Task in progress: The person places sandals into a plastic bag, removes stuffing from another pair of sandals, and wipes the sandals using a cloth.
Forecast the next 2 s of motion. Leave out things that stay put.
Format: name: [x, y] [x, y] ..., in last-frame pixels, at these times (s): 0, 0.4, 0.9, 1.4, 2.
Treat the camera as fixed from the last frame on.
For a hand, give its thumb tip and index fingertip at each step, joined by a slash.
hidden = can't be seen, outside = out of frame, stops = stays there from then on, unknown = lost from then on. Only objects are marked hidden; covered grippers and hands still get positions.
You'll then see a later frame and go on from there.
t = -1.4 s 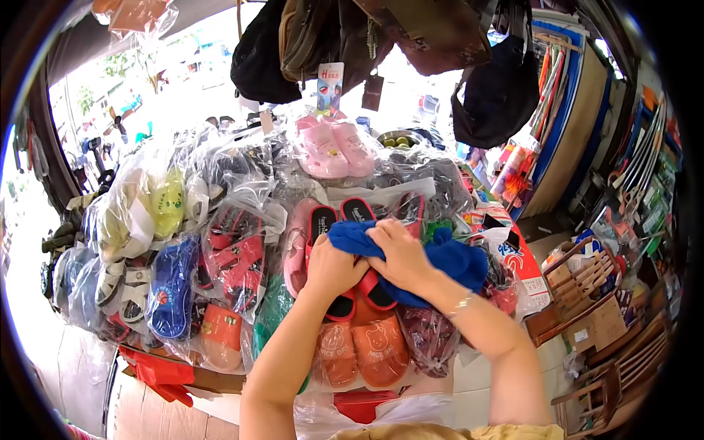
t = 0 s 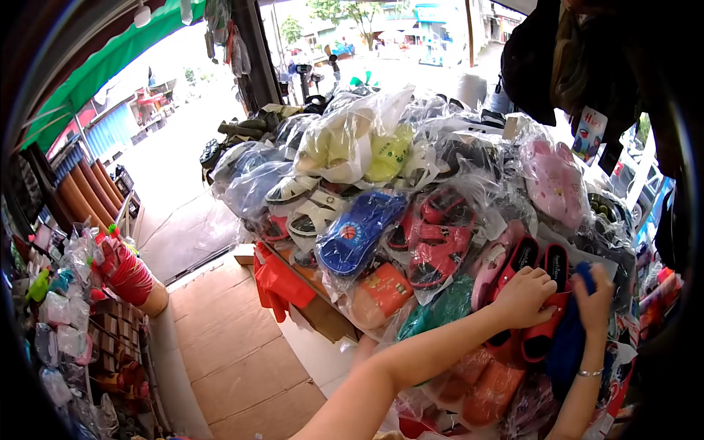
blue cloth: [572, 328] [576, 328] [593, 327] [582, 337] [582, 325]
right hand: [577, 282]/[587, 276] [586, 281]/[596, 272] [594, 299]/[608, 292] [575, 294]/[587, 289] [543, 271]/[549, 257]

